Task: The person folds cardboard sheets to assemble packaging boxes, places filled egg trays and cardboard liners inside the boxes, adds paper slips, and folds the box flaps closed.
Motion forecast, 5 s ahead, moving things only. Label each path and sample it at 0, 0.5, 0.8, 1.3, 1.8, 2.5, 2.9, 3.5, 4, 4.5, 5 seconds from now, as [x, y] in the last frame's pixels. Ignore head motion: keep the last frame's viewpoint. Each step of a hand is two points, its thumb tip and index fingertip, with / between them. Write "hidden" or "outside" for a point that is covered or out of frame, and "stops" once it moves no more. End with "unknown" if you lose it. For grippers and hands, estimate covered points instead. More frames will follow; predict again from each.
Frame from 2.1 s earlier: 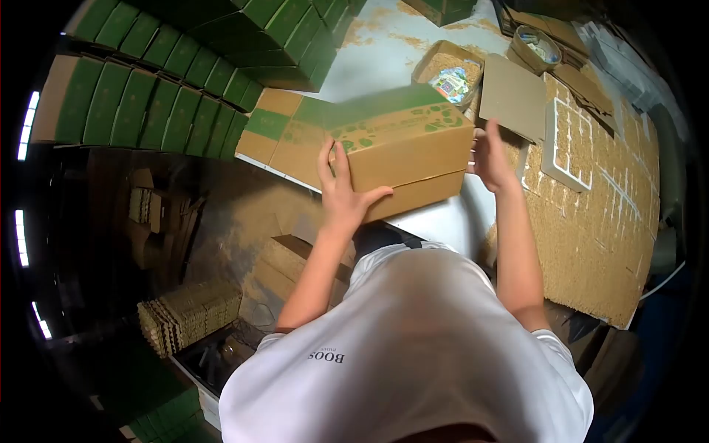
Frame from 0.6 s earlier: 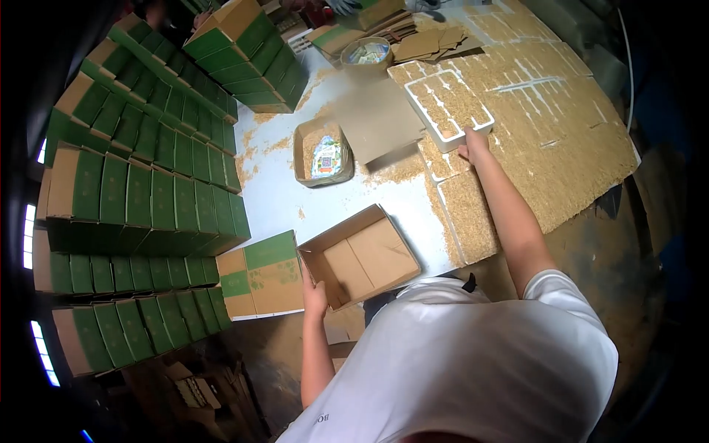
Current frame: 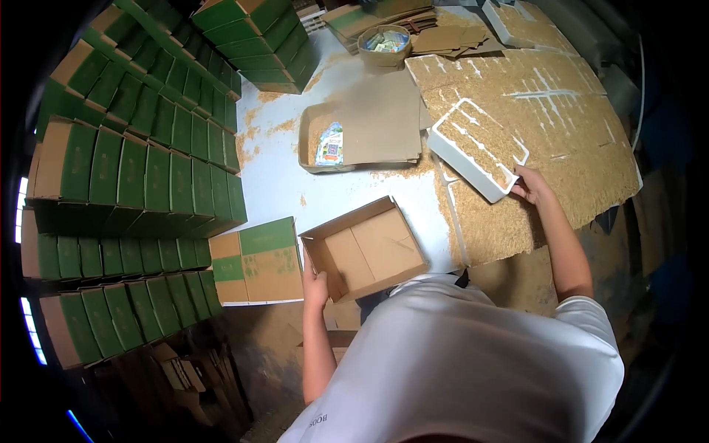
green and brown cardboard box: [363, 250] [386, 222] [399, 244] [390, 240] [387, 212] [391, 210] [395, 211] [393, 206] [390, 229] stops
filled white foam egg tray: [477, 147] [426, 141] [384, 200] [395, 190] [390, 208] [393, 206] [395, 208] [398, 206] [389, 226] stops
left hand: [323, 275]/[306, 247] [338, 224]/[327, 197] [337, 211]/[339, 200] [342, 218]/[332, 196] [341, 226]/[334, 192] [356, 240]/[345, 219] [364, 247]/[345, 216] [350, 236]/[347, 221] [329, 228]/[331, 223] [341, 155]/[327, 145] [332, 152]/[328, 150]
right hand: [514, 167]/[511, 171] [485, 165]/[480, 166] [437, 195]/[430, 194] [439, 178]/[440, 182] [442, 167]/[433, 159] [451, 196]/[450, 188] [426, 238]/[425, 232] [385, 241]/[350, 223] [397, 234]/[389, 219] [491, 230]/[489, 226] [410, 142]/[410, 126]

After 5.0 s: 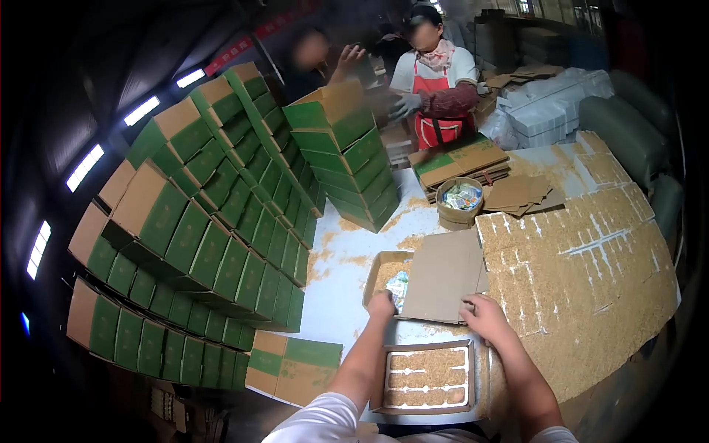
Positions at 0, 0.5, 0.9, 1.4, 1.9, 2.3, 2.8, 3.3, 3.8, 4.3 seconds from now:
small printed paper slip: hidden hidden [392, 291] [386, 290] [383, 290] [319, 360] hidden hidden hidden hidden
left hand: [393, 300]/[390, 297] [400, 306]/[389, 297] [393, 298]/[389, 297] [388, 297]/[378, 301] [382, 287]/[377, 292] [319, 363]/[323, 362] [311, 425]/[315, 425] [328, 430]/[330, 430] outside outside
right hand: [461, 314]/[465, 299] [439, 320]/[436, 292] [438, 323]/[434, 295] [433, 323]/[434, 298] [431, 322]/[433, 296] [432, 321]/[433, 298] [434, 317]/[439, 308] [440, 324]/[443, 320] [445, 322]/[442, 312] [456, 324]/[450, 305]

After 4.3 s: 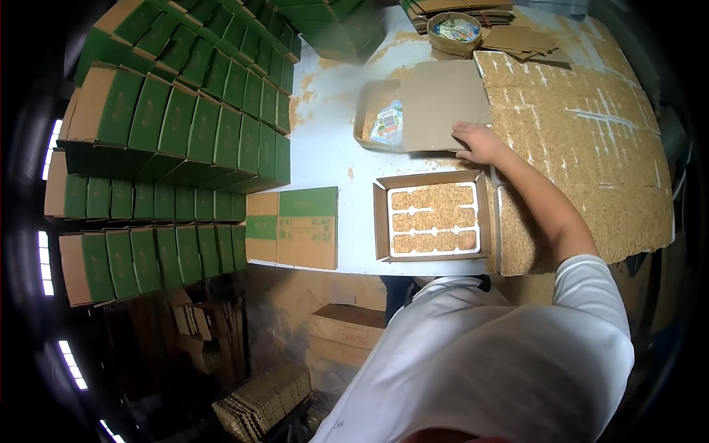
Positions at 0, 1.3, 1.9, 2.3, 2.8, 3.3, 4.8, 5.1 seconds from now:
small printed paper slip: hidden hidden [293, 282] [293, 275] [397, 220] [412, 221] hidden hidden
brown cardboard liner sheet: [443, 105] [446, 102] [445, 104] [448, 101] [448, 101] [446, 101] [430, 205] [424, 203]
left hand: [358, 349]/[358, 347] [313, 300]/[311, 293] [294, 286]/[297, 277] [297, 279]/[298, 268] [389, 229]/[385, 219] [401, 219]/[397, 217] [377, 213]/[381, 208] [395, 224]/[376, 203]
right hand: [462, 155]/[455, 133] [417, 153]/[406, 136] [420, 149]/[421, 141] [420, 145]/[421, 143] [419, 149]/[420, 126] [447, 136]/[472, 127] [481, 200]/[473, 183] [471, 182]/[463, 175]

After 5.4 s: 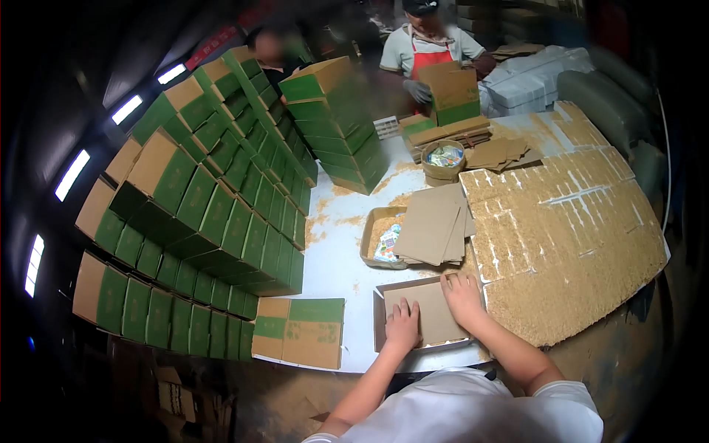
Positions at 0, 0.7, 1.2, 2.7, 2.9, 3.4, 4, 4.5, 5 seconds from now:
brown cardboard liner sheet: [427, 313] [426, 314] [425, 313] [426, 310] [429, 311] [428, 331] [423, 327] stops
left hand: [418, 335]/[414, 303] [421, 338]/[426, 297] [423, 341]/[427, 293] [466, 309]/[463, 286] [463, 316]/[465, 293] [450, 308]/[450, 295] [455, 339]/[463, 324] [455, 337]/[457, 335] [454, 337]/[457, 320]
right hand: [450, 294]/[446, 284] [444, 330]/[427, 303] [451, 337]/[430, 299] [471, 305]/[469, 284] [474, 306]/[473, 284] [466, 307]/[460, 293] [463, 308]/[459, 294] [464, 307]/[458, 294] [455, 308]/[453, 297]

